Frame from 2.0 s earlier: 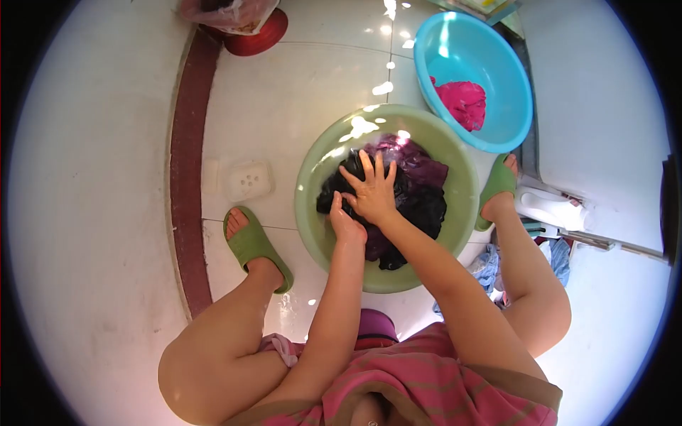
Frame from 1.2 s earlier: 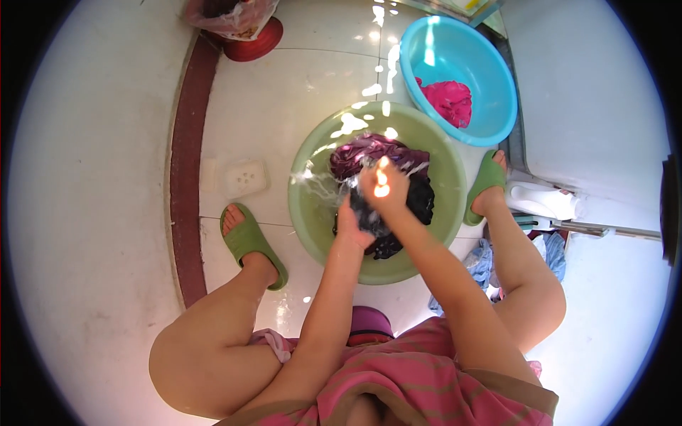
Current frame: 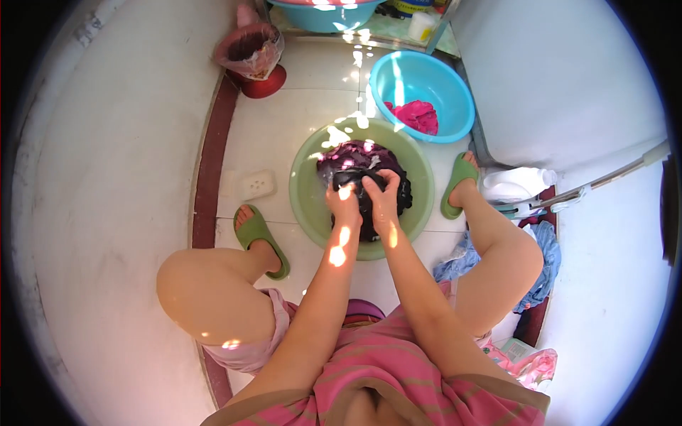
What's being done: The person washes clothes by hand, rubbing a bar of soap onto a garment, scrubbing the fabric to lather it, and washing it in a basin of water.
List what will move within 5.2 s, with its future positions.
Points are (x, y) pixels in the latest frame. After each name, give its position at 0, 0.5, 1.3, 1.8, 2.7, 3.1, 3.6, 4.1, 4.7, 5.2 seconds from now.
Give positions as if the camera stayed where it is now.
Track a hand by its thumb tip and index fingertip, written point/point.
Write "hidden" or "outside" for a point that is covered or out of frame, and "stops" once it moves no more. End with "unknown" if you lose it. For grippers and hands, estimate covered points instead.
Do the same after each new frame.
small black garment: (360, 183) (389, 199) (360, 212) (409, 92) stops
larger black garment: (401, 194) (401, 194) (401, 194) (381, 203) (404, 171) (359, 187) (394, 176) (416, 182) (387, 177) (363, 195)
left hand: (354, 184)/(350, 173) (411, 226)/(405, 198) (363, 199)/(360, 201) (362, 219)/(350, 208) (329, 168)/(332, 158) (321, 172)/(317, 164) (358, 209)/(337, 192) (306, 185)/(331, 150) (373, 212)/(356, 189) (327, 182)/(324, 171)
right hand: (366, 178)/(380, 171) (398, 191)/(385, 189) (377, 203)/(366, 201) (405, 148)/(412, 139) (511, 181)/(521, 134) (399, 159)/(406, 147) (465, 154)/(456, 134) (580, 187)/(574, 154) (425, 158)/(421, 114) (407, 180)/(421, 148)

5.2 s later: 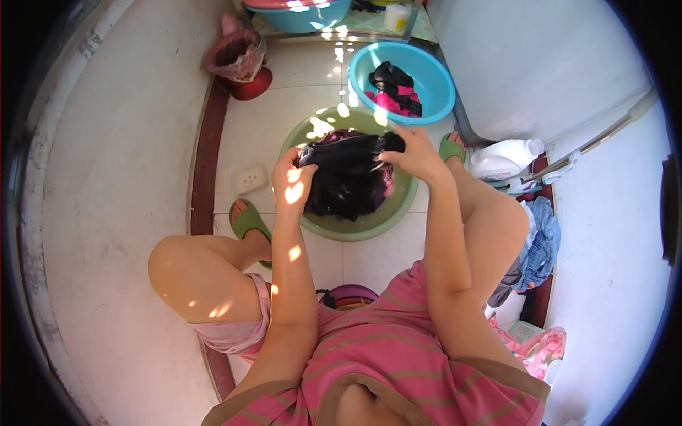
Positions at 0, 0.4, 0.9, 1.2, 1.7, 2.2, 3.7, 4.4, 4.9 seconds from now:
larger black garment: (346, 176) (339, 180) (355, 181) (305, 178) (349, 210) (359, 199) (345, 209) (345, 216) (348, 217)
white bar of soap: (225, 181) (225, 181) (225, 181) (225, 181) (225, 181) (223, 180) hidden hidden (342, 195)
left hand: (309, 165)/(307, 155) (316, 158)/(311, 146) (311, 183)/(306, 169) (281, 163)/(290, 155) (360, 195)/(369, 194) (314, 214)/(322, 215) (366, 169)/(366, 162) (370, 166)/(364, 151) (357, 165)/(373, 169)
right hand: (386, 157)/(398, 127) (370, 159)/(363, 146) (410, 148)/(397, 134) (346, 205)/(325, 191) (251, 170)/(251, 171) (222, 195)/(220, 193) (331, 181)/(342, 158) (333, 151)/(340, 163) (336, 171)/(345, 179)

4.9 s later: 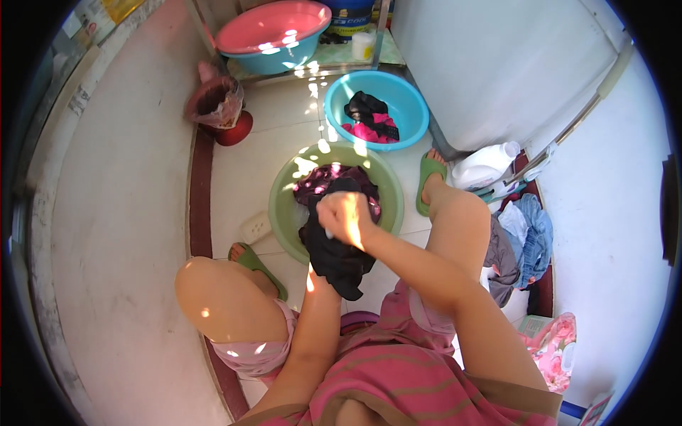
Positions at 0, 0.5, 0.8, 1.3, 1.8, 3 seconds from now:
larger black garment: (339, 250) (339, 245) (340, 244) (335, 251) (328, 236) (337, 241)
white bar of soap: (329, 232) (338, 209) (343, 196) hidden hidden (345, 215)
left hand: (339, 203)/(354, 204) (359, 216)/(358, 212) (348, 206)/(356, 207) (345, 213)/(345, 207) (334, 209)/(337, 194) (353, 210)/(360, 198)
right hand: (320, 210)/(330, 217) (343, 172)/(349, 187) (343, 179)/(351, 190) (327, 191)/(335, 201) (327, 194)/(341, 219) (343, 195)/(353, 204)

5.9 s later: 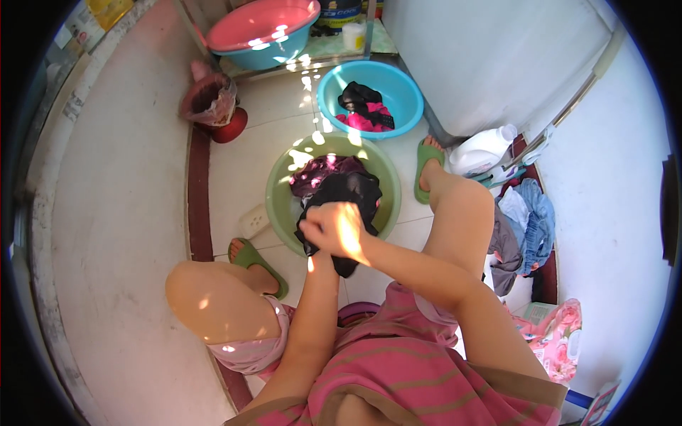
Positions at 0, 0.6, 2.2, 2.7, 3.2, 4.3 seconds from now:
larger black garment: (343, 208) (353, 222) (348, 209) (353, 221) (344, 212) (369, 196)
left hand: (327, 193)/(335, 187) (346, 184)/(359, 180) (326, 198)/(333, 199) (354, 193)/(366, 183) (352, 197)/(357, 183) (359, 189)/(374, 179)
right hand: (324, 211)/(335, 216) (358, 172)/(363, 180) (329, 207)/(332, 214) (368, 181)/(371, 189) (372, 175)/(372, 186) (374, 175)/(371, 177)

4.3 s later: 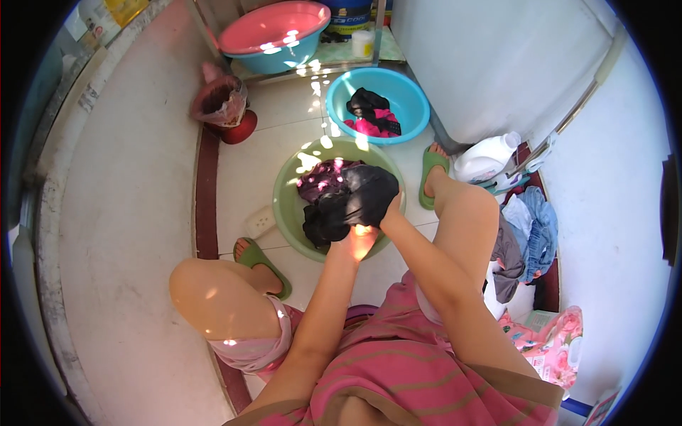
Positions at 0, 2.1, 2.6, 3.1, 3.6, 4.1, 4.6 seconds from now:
larger black garment: (355, 202) (330, 245) (322, 237) (345, 240) (336, 221) (330, 236) (319, 221)
white bar of soap: hidden (351, 220) (338, 206) (339, 212) (340, 219) hidden hidden
left hand: (344, 197)/(359, 186) (311, 211)/(324, 227) (314, 205)/(321, 212) (333, 200)/(345, 201) (316, 217)/(335, 211) (354, 217)/(355, 213) (340, 208)/(335, 198)
right hand: (358, 182)/(355, 184) (301, 232)/(317, 236) (328, 211)/(345, 191) (345, 187)/(355, 180) (309, 230)/(316, 215) (339, 208)/(344, 213) (326, 212)/(337, 215)

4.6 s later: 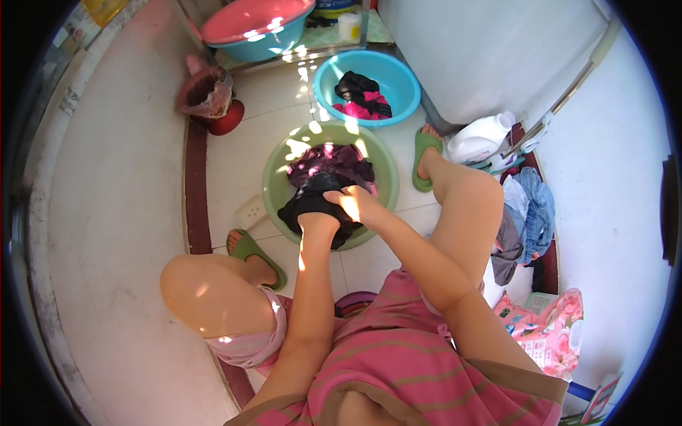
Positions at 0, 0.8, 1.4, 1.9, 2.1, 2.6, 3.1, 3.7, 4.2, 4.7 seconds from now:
larger black garment: (318, 204) (348, 205) (330, 232) (341, 235) (337, 217) (341, 217) (352, 214) (360, 207) (356, 190) (347, 214)
left hand: (338, 191)/(333, 180) (356, 196)/(356, 173) (321, 203)/(330, 195) (342, 195)/(356, 188) (356, 206)/(352, 179) (364, 196)/(358, 171) (335, 180)/(355, 173) (328, 189)/(350, 177) (316, 182)/(339, 179) (335, 186)/(332, 173)
right hand: (324, 195)/(336, 198) (361, 143)/(364, 156) (320, 185)/(328, 194) (336, 184)/(344, 191) (362, 145)/(363, 157) (347, 170)/(350, 164) (340, 159)/(350, 162) (349, 165)/(350, 166) (341, 168)/(344, 170) (344, 169)/(352, 176)

